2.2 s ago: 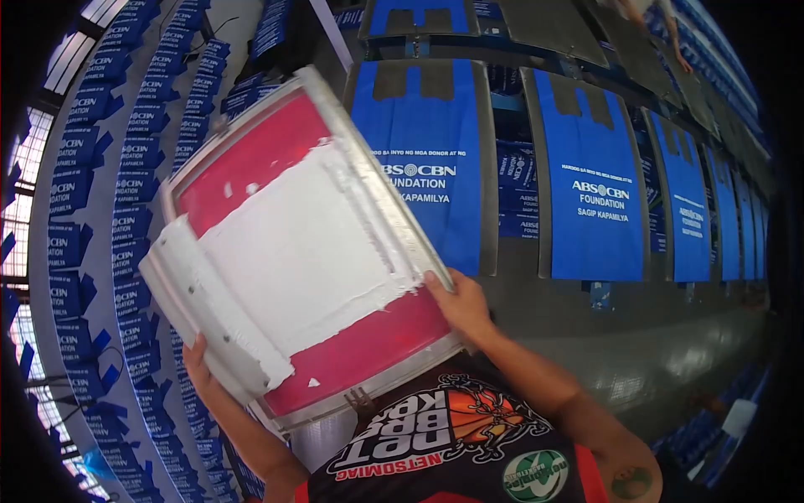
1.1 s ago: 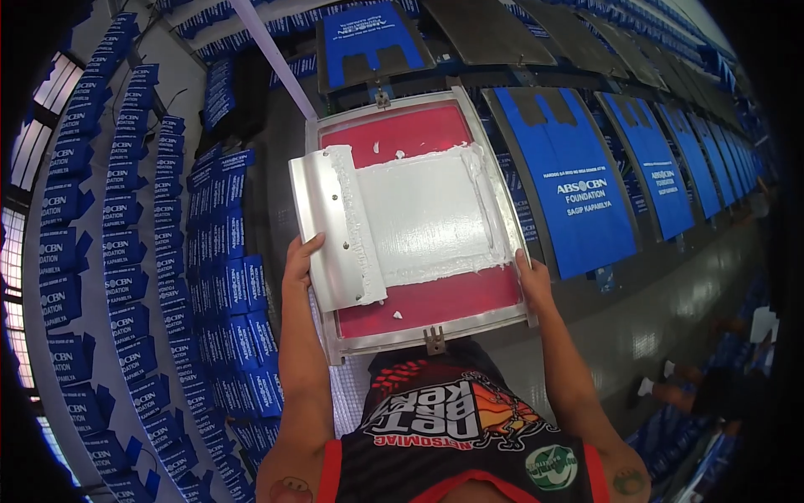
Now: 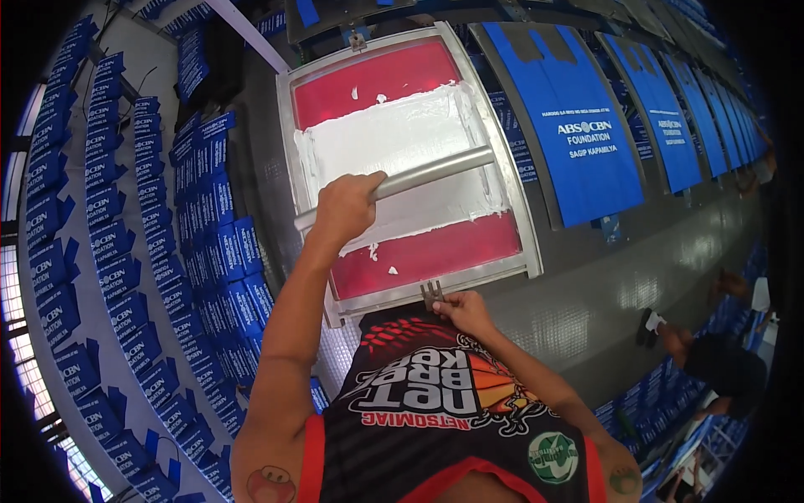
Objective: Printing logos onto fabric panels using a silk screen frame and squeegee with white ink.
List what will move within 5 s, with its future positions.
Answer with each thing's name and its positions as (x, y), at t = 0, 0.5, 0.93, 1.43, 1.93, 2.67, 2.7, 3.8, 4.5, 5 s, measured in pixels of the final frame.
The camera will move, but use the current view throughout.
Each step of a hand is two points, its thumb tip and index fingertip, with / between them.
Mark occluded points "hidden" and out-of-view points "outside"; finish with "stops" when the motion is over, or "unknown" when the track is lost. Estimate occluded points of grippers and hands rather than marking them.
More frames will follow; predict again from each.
metal squeegee: (396, 186) (416, 220) (391, 131) (389, 121) (387, 120) (374, 100) (375, 99) (389, 166) (389, 158) (302, 189)
left hand: (370, 197)/(383, 179) (369, 243)/(376, 227) (339, 156)/(328, 149) (342, 153)/(332, 144) (337, 148)/(329, 134) (373, 108)/(371, 92) (373, 108)/(371, 91) (381, 166)/(386, 153) (375, 161)/(380, 146) (291, 191)/(288, 188)
right hand: (437, 305)/(439, 306) (480, 205)/(481, 191) (459, 117)/(457, 112) (464, 116)/(460, 108) (459, 110)/(454, 99) (434, 312)/(436, 312) (435, 312)/(437, 311) (432, 304)/(430, 306) (430, 306)/(427, 306) (508, 241)/(521, 246)

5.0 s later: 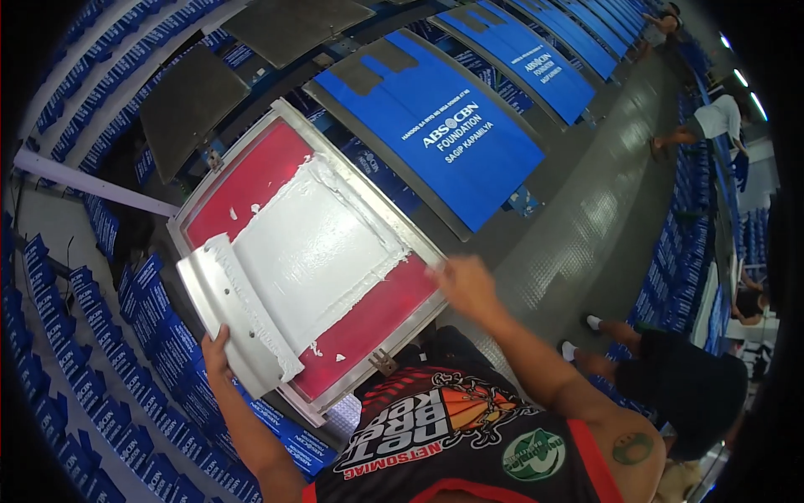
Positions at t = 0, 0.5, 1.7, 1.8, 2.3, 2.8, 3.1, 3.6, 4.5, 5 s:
aluminum silk screen frame with red mesh: (308, 254) (306, 266) (420, 161) (405, 161) (511, 91) (619, 109) (626, 105) (631, 107) (595, 74) (561, 51)
metal squeegee: (236, 314) (230, 351) (370, 220) (360, 232) (485, 92) (596, 93) (602, 89) (616, 88) (596, 61) (565, 40)
left hand: (227, 322)/(225, 317) (220, 373)/(217, 362) (367, 237)/(350, 234) (359, 247)/(342, 244) (491, 102)/(476, 101) (601, 91)/(588, 89) (610, 90)/(597, 87) (624, 91)/(613, 89) (599, 60)/(588, 60) (568, 37)/(555, 39)
right hand: (428, 278)/(446, 272) (456, 253)/(453, 262) (554, 143)/(546, 155) (548, 138)/(539, 150) (627, 131)/(617, 138) (687, 154)/(680, 159) (689, 174)/(684, 177) (699, 200)/(686, 206) (652, 91)/(652, 104) (619, 52)/(617, 67)

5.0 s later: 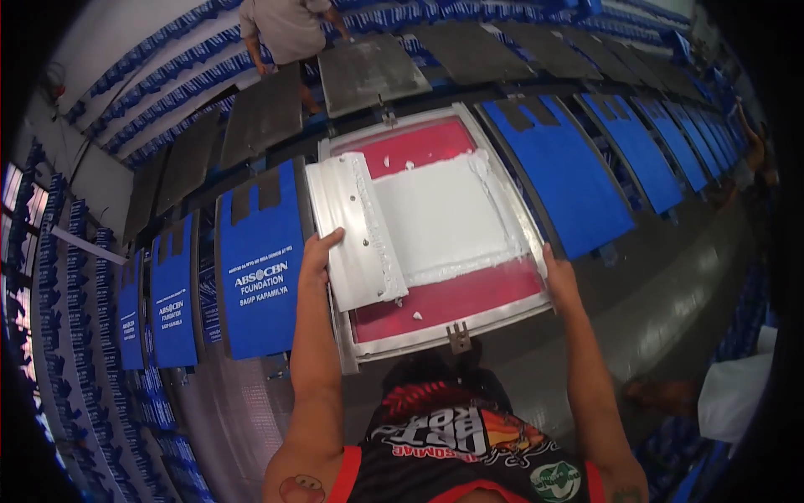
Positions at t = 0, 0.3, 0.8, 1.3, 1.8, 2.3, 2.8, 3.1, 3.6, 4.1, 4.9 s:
metal squeegee: (354, 231) (352, 230) (358, 238) (398, 201) (429, 206) (439, 262) (434, 258) (430, 239) (440, 263) (418, 176) (399, 149)
left hand: (338, 232)/(334, 231) (339, 230)/(336, 230) (354, 235)/(350, 232) (396, 224)/(381, 208) (415, 231)/(411, 210) (431, 271)/(431, 254) (378, 274)/(379, 273) (378, 261)/(375, 257) (384, 276)/(382, 270) (391, 188)/(383, 178) (398, 164)/(395, 147)
right hand: (543, 246)/(541, 272) (533, 234)/(535, 257) (530, 268)/(535, 266) (468, 334)/(465, 339) (461, 335)/(459, 343) (487, 310)/(488, 295) (492, 234)/(491, 236) (492, 223)/(485, 219) (500, 239)/(492, 234) (464, 167)/(462, 147) (469, 334)/(462, 342)

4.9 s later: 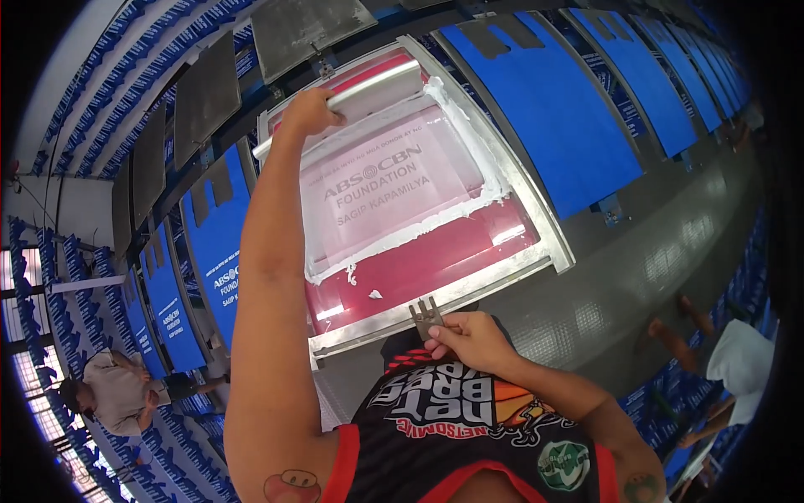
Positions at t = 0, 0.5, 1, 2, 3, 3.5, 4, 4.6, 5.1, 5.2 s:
aluminum silk screen frame with red mesh: (392, 195) (383, 187) (383, 188) (420, 176) (539, 126) (536, 125) (537, 130) (552, 116) stops
metal squeegee: (342, 107) (368, 182) (358, 165) (324, 205) (496, 130) (529, 99) (567, 94) (589, 165) (532, 89) (549, 122)
left hand: (343, 125)/(338, 105) (364, 190)/(366, 171) (353, 175)/(352, 156) (313, 211)/(310, 205) (494, 127)/(482, 126) (542, 110)/(512, 99) (570, 116)/(552, 96) (579, 179)/(575, 165) (494, 114)/(486, 108) (507, 149)/(502, 142)
right hand: (435, 331)/(429, 335) (433, 318)/(433, 321) (434, 318)/(434, 323) (552, 207)/(545, 219) (638, 154)/(637, 158) (603, 242)/(600, 246) (598, 242)/(596, 247) (626, 158)/(623, 134) (577, 93)/(572, 84) (596, 125)/(589, 113)

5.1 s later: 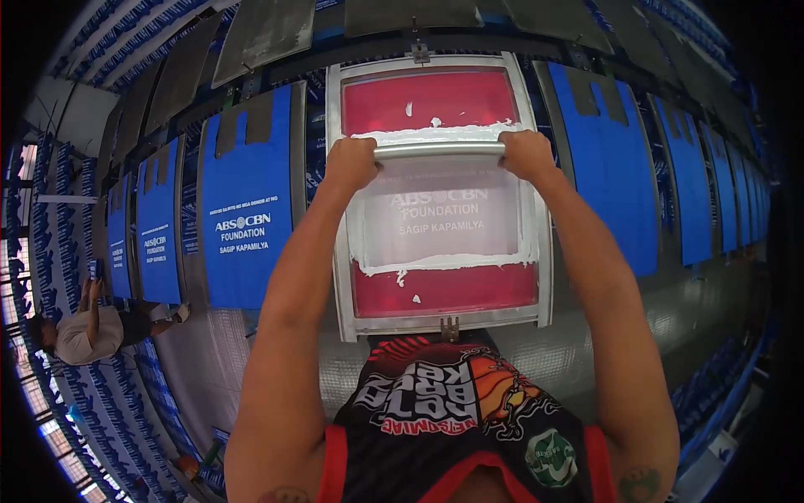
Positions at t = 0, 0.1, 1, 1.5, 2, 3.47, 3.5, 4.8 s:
aluminum silk screen frame with red mesh: (436, 195) (436, 195) (436, 195) (442, 197) (446, 203) (309, 226) (299, 226) (252, 215)
metal squeegee: (437, 151) (442, 193) (435, 133) (442, 92) (349, 130) (229, 232) (221, 232) (215, 173)
left hand: (374, 172)/(369, 164) (373, 212)/(371, 203) (375, 147)/(374, 138) (420, 115)/(416, 93) (337, 120)/(332, 121) (215, 236)/(225, 228) (207, 237)/(217, 229) (209, 187)/(211, 169)
right hand: (504, 167)/(505, 154) (512, 209)/(511, 193) (512, 152)/(506, 132) (448, 339)/(447, 347) (453, 345)/(449, 343) (465, 242)/(462, 252) (446, 244)/(447, 254) (326, 305)/(343, 307)

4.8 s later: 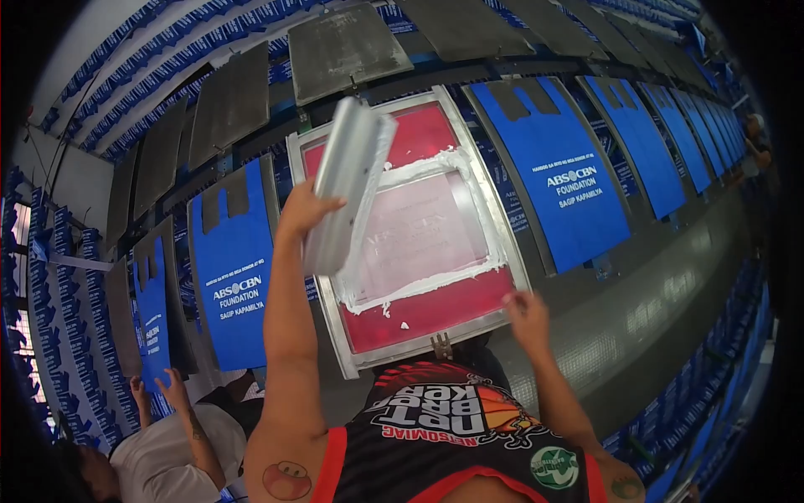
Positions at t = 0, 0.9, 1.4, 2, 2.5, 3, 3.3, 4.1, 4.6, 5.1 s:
metal squeegee: (349, 186) (397, 176) (412, 265) (410, 260) (415, 282) (419, 281) (418, 282) (410, 240) (406, 229) (382, 159)
left hand: (345, 201)/(336, 185) (388, 189)/(393, 171) (400, 273)/(403, 256) (388, 266)/(400, 250) (393, 298)/(405, 276) (396, 295)/(409, 276) (390, 299)/(398, 285) (349, 260)/(348, 259) (346, 251)/(346, 249) (380, 171)/(372, 150)
right hand: (502, 303)/(508, 306) (446, 352)/(442, 354) (441, 347)/(437, 349) (445, 352)/(442, 354) (441, 353)/(438, 352) (455, 357)/(457, 346) (476, 260)/(477, 245) (476, 216)/(471, 215) (475, 211)/(468, 206) (452, 336)/(465, 338)

